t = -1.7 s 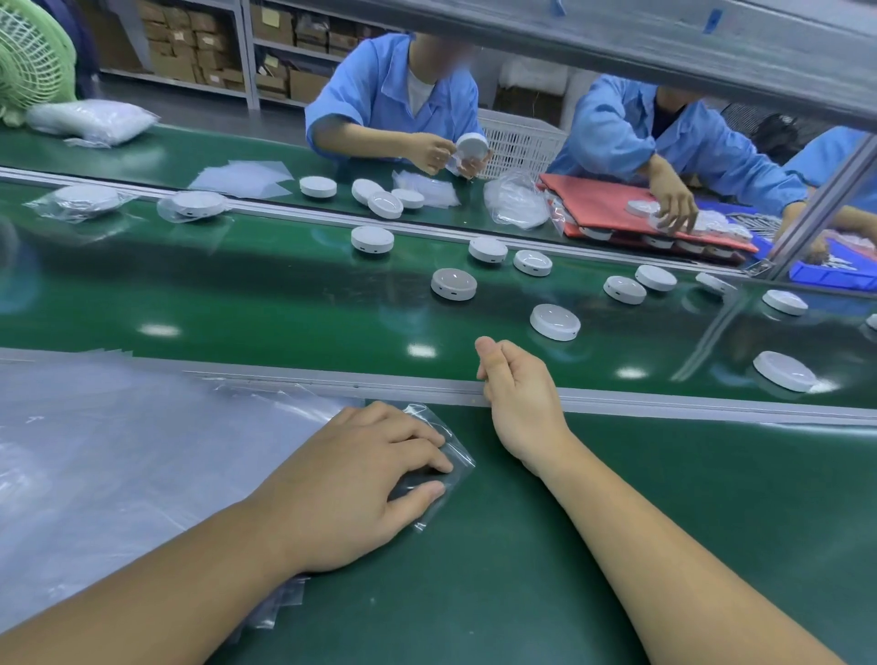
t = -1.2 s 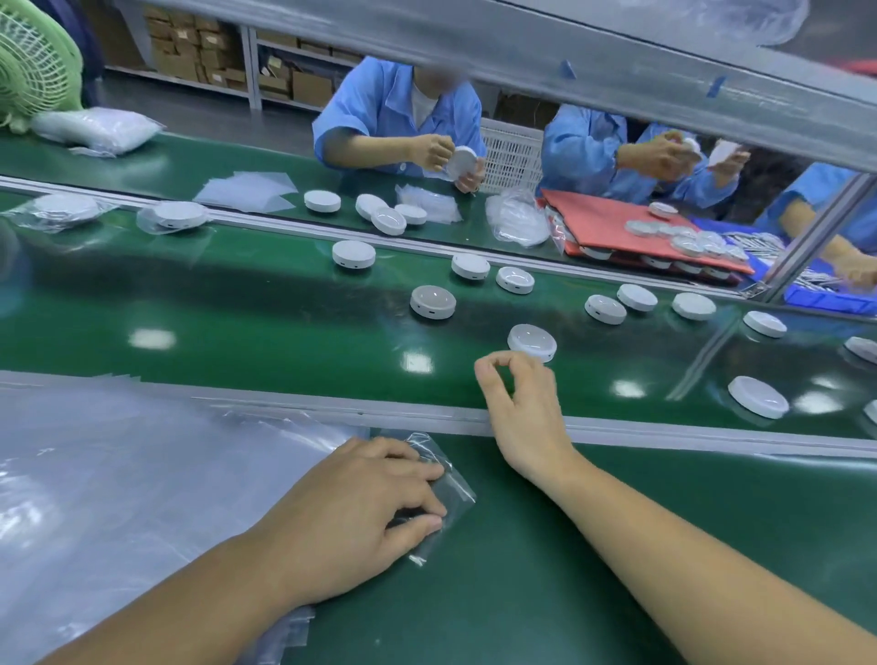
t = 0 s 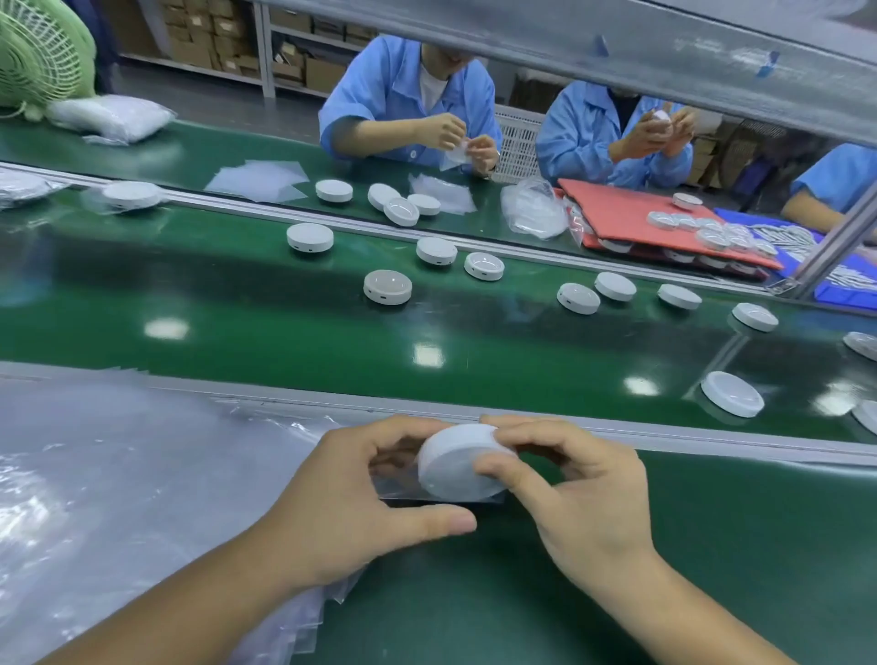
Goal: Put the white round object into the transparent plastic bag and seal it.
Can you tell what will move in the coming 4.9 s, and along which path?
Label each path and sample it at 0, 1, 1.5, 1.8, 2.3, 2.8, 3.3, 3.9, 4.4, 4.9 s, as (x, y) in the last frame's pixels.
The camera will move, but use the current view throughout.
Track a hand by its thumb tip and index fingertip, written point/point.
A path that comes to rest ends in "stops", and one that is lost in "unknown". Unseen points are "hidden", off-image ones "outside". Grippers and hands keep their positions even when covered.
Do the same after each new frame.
white round disc: (463, 462) (453, 255) stops
white round disc: (732, 394) (732, 394) (652, 362) (512, 463) (393, 459) (395, 452) (444, 287) stops
white round disc: (867, 415) (867, 415) (867, 415) (867, 415) (867, 415) (867, 415) (867, 415) (867, 415) (867, 415) (590, 399)
small clear plastic bag: (418, 480) (453, 255) stops
small clear plastic bag: hidden (387, 482) (410, 485) (417, 476) (416, 473) (414, 453) (444, 287) stops
small clear plastic bag: hidden hidden hidden hidden hidden hidden hidden (394, 498) (407, 501) (410, 478)
left hand: (469, 513)/(463, 438) (400, 470)/(405, 450) (411, 504)/(407, 503) (417, 465)/(415, 474) (450, 477)/(450, 421) (397, 404)/(408, 383) (399, 494)/(401, 481) (410, 519)/(414, 502) (419, 471)/(417, 469) (414, 448)/(415, 457)
right hand: (481, 459)/(491, 429) (504, 305)/(507, 323) (642, 364)/(645, 350) (522, 460)/(482, 430) (457, 464)/(454, 422) (430, 372)/(450, 410) (460, 327)/(455, 329) (460, 387)/(455, 383) (604, 367)/(631, 348) (592, 399)/(576, 370)

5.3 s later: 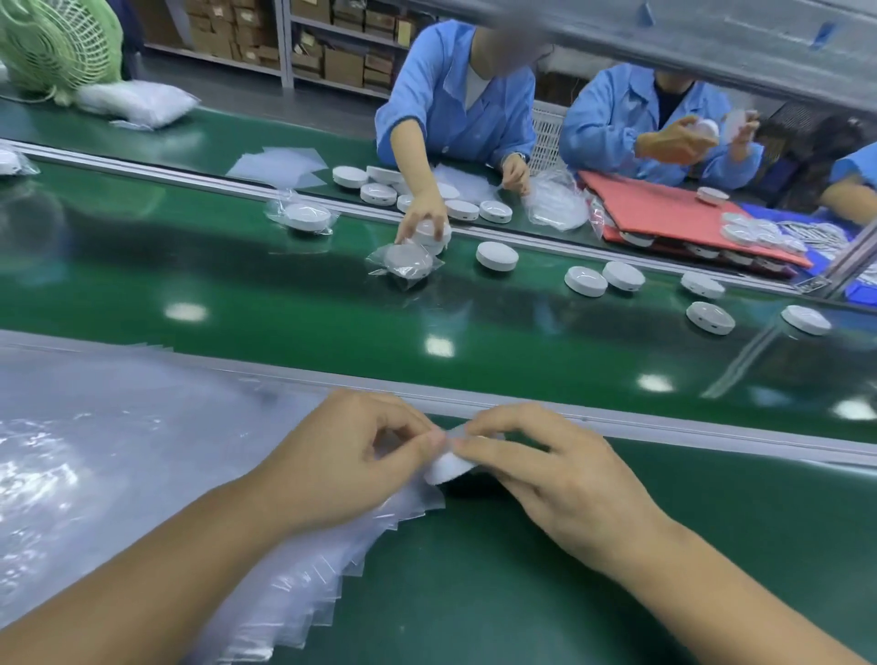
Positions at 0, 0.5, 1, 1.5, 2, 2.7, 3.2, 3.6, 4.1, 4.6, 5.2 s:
white round disc: (452, 462) (470, 420) (489, 408) (463, 390) (477, 480) (521, 281) (490, 270) stops
white round disc: hidden hidden (759, 380) (759, 380) (759, 380) (759, 380) (759, 380) (759, 380) (759, 380) (690, 371) (493, 415)
small clear plastic bag: (432, 459) (451, 442) (466, 451) (465, 444) (472, 481) (513, 276) (490, 270) stops
small clear plastic bag: hidden hidden hidden hidden hidden hidden hidden hidden (434, 460) (456, 458) (433, 439)
left hand: (442, 441)/(448, 446) (470, 446)/(481, 382) (491, 473)/(491, 373) (456, 383)/(448, 338) (514, 473)/(494, 445) (439, 418)/(428, 402) (438, 461)/(442, 442) (436, 457)/(442, 457) (431, 492)/(431, 489) (451, 436)/(453, 443) (432, 398)/(433, 402)
right hand: (484, 449)/(455, 436) (484, 426)/(500, 407) (508, 415)/(527, 402) (494, 422)/(483, 406) (504, 410)/(498, 431) (521, 275)/(512, 278) (490, 409)/(486, 402) (472, 421)/(468, 402) (488, 410)/(488, 414) (666, 377)/(692, 361) (518, 435)/(478, 390)

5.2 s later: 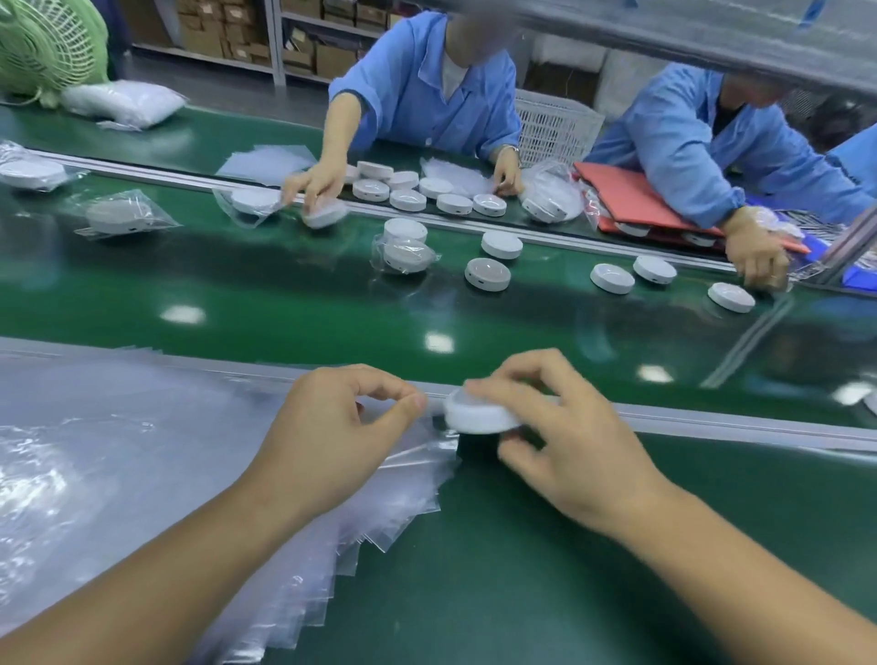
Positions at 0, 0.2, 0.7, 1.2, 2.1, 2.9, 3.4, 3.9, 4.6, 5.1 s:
white round disc: (480, 410) (441, 441) (424, 448) (477, 247) stops
white round disc: hidden (838, 399) (838, 399) (838, 399) (838, 399) (838, 399) (838, 399) (838, 399) (630, 366) (485, 468)
small clear plastic bag: (418, 436) (417, 444) (432, 448) (203, 202) stops
small clear plastic bag: hidden hidden hidden hidden hidden hidden hidden (455, 484) (435, 468) (465, 464)
left hand: (423, 393)/(425, 397) (438, 401)/(445, 403) (430, 383)/(433, 373) (435, 458)/(436, 450) (423, 451)/(421, 451) (418, 460)/(415, 464) (411, 385)/(374, 443) (460, 492)/(459, 480) (443, 436)/(440, 445) (488, 485)/(494, 401)
right hand: (512, 429)/(470, 384) (491, 438)/(439, 406) (440, 376)/(450, 404) (462, 289)/(452, 293) (508, 355)/(534, 410) (504, 362)/(494, 378) (538, 359)/(582, 416) (582, 346)/(599, 322) (617, 353)/(607, 311) (487, 435)/(498, 413)

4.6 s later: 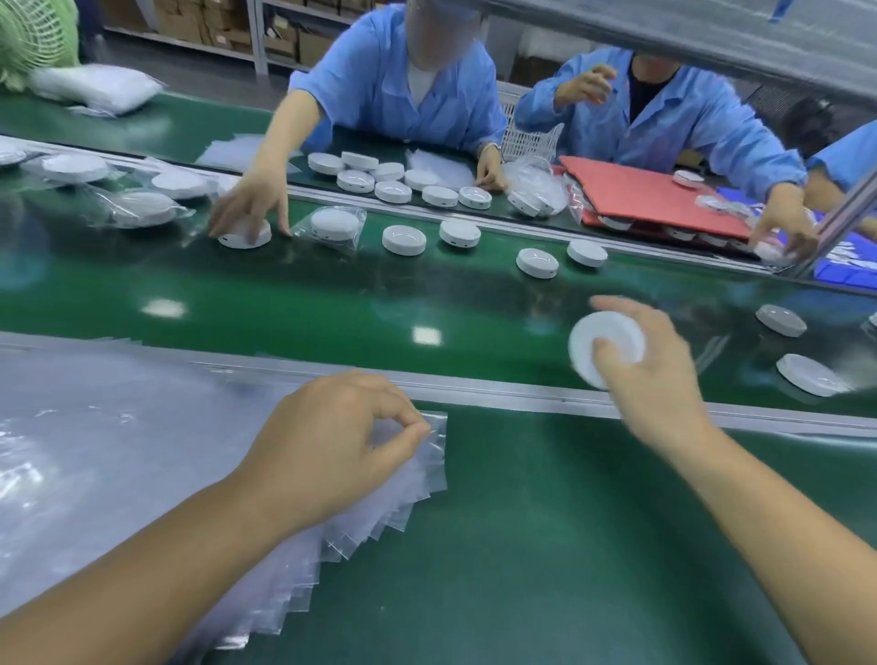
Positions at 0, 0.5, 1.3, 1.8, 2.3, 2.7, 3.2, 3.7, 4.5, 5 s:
white round disc: (606, 348) (451, 421) (433, 291) (363, 224) stops
white round disc: (811, 374) (811, 374) (811, 374) (811, 374) (811, 374) (811, 374) (645, 335) (446, 396) (423, 310) (416, 221)
small clear plastic bag: (415, 446) (441, 435) (431, 299) (363, 226) stops
small clear plastic bag: hidden hidden hidden (407, 433) (416, 434) (417, 430) (410, 422) (404, 420) (419, 320) (416, 221)
left hand: (427, 423)/(424, 433) (471, 470)/(477, 388) (408, 405)/(405, 408) (430, 454)/(432, 450) (422, 443)/(420, 446) (420, 429)/(422, 430) (416, 417)/(416, 418) (414, 395)/(425, 404) (403, 389)/(404, 355) (430, 456)/(440, 448)
right hand: (597, 341)/(588, 301) (470, 421)/(481, 399) (478, 271)/(466, 287) (443, 393)/(434, 383) (452, 393)/(448, 400) (526, 338)/(527, 321) (645, 336)/(650, 323) (495, 390)/(474, 368) (459, 272)/(462, 313) (462, 357)/(444, 380)

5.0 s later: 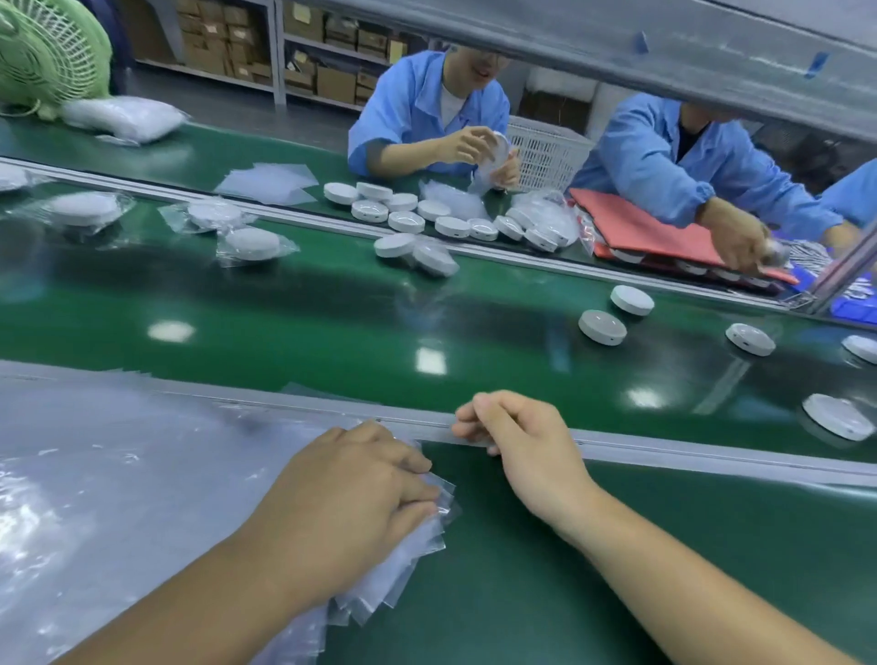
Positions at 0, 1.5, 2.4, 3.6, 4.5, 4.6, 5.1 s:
white round disc: (837, 417) (837, 417) (837, 417) (655, 375) (465, 500) (462, 439) (397, 242)
small clear plastic bag: (425, 496) (425, 482) (442, 470) (456, 482) (456, 492) (462, 442) (392, 239)
left hand: (445, 506)/(455, 496) (442, 456)/(440, 449) (433, 464)/(431, 469) (436, 468)/(438, 475) (437, 423)/(434, 410) (439, 434)/(432, 401) (444, 499)/(445, 471)
right hand: (478, 397)/(459, 422) (449, 465)/(444, 431) (463, 452)/(453, 427) (646, 381)/(659, 364) (444, 417)/(446, 428) (468, 363)/(483, 403) (477, 362)/(458, 374)

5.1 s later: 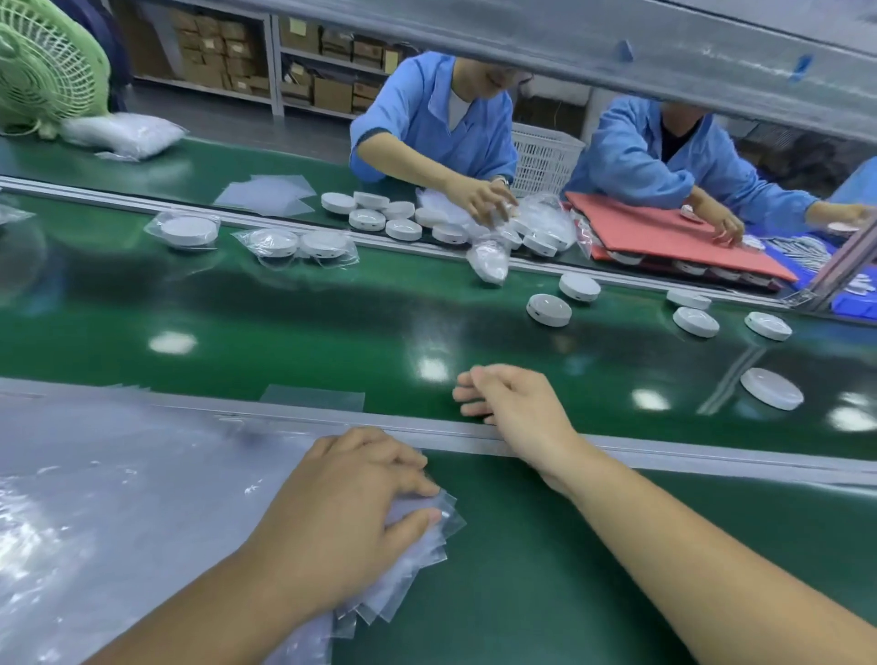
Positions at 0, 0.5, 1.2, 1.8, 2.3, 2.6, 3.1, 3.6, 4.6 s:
white round disc: (771, 388) (771, 388) (771, 388) (771, 388) (771, 388) (771, 388) (614, 351) (476, 508) (456, 477)
small clear plastic bag: hidden hidden hidden hidden hidden (427, 508) (424, 503) (425, 487) (436, 517)
left hand: (445, 508)/(446, 479) (441, 500)/(450, 484) (437, 509)/(440, 502) (399, 462)/(384, 445) (430, 487)/(420, 467) (435, 526)/(441, 513) (428, 496)/(425, 505) (432, 458)/(447, 453) (451, 446)/(455, 443)
right hand: (475, 368)/(457, 381) (466, 429)/(460, 442) (461, 436)/(456, 433) (463, 434)/(456, 430) (460, 438)/(457, 446) (533, 379)/(534, 358) (612, 355)/(625, 347) (504, 469)/(473, 444) (478, 479)/(472, 423)

